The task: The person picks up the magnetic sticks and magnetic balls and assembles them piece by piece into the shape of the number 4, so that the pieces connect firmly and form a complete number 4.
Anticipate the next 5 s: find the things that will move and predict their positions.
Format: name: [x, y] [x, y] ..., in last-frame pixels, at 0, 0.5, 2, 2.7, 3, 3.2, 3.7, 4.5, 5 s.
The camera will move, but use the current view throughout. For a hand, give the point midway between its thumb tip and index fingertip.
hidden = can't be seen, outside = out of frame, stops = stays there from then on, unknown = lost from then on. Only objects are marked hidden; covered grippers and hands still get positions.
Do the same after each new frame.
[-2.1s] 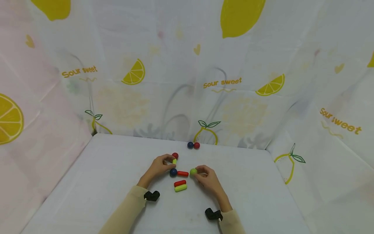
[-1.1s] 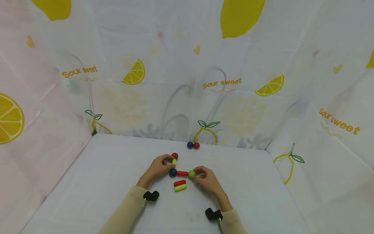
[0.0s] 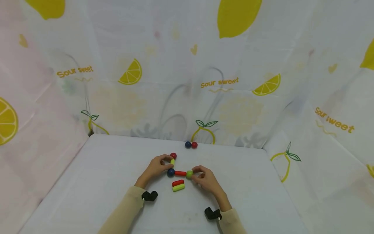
red magnetic stick: [178, 183] [178, 183] [177, 183] [176, 182] [178, 176] [180, 173] [184, 163] [188, 160] [191, 161]
right hand: [188, 175] [188, 173] [172, 183] [171, 184] [172, 179] [174, 174] [179, 163] [185, 158] [187, 158]

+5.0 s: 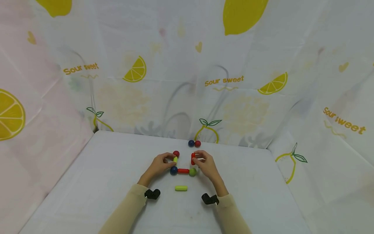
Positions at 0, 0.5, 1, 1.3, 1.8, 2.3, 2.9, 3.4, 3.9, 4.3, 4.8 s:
right hand: [190, 157] [192, 160] [192, 160] [192, 160] [191, 161] [191, 162] [192, 164] [194, 167] [191, 170] stops

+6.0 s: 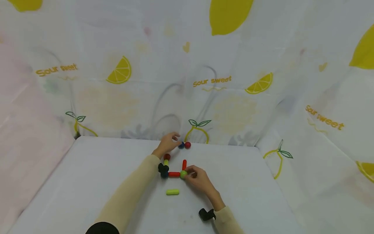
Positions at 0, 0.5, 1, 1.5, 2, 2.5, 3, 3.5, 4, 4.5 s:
blue magnetic ball: [182, 145] [181, 144] [181, 145] [180, 146] [179, 149] [179, 150] [185, 148] [184, 154] stops
left hand: [177, 140] [180, 143] [179, 147] [178, 147] [176, 150] [177, 151] [182, 150] [182, 155] stops

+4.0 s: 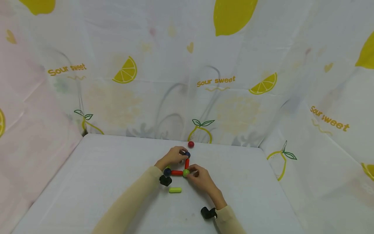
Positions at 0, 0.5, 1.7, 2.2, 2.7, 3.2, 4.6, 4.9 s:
yellow-green magnetic stick: [175, 190] [175, 190] [175, 190] [175, 190] [175, 190] [175, 190] [180, 187] [187, 185]
left hand: [185, 156] [184, 156] [167, 160] [165, 171] stops
right hand: [184, 173] [184, 174] [183, 174] [184, 174] [184, 175] [180, 185] [179, 189] [185, 187]

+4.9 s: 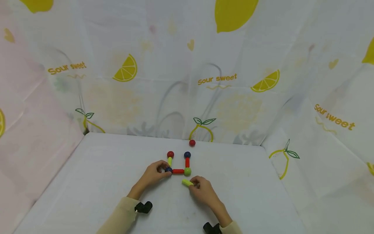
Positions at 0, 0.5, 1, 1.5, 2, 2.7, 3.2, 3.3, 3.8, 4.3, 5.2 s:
left hand: [167, 171] [167, 171] [167, 171] [166, 171] [166, 171] [166, 171] [166, 170] [166, 170] [175, 154] [187, 144] [187, 144]
right hand: [186, 186] [192, 183] [190, 185] [192, 185] [189, 184] [185, 182] [185, 171] stops

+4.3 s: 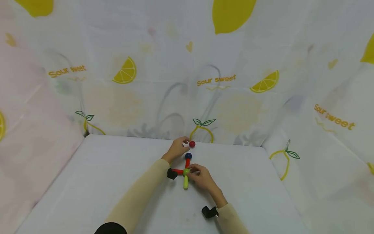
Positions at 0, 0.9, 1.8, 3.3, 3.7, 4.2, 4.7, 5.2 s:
red magnetic ball: [192, 144] [188, 147] [181, 146] [173, 168] [179, 183] [181, 190] [183, 191] [184, 192]
left hand: [187, 145] [187, 145] [180, 147] [172, 170] [177, 184] [179, 192] [181, 193] [177, 185]

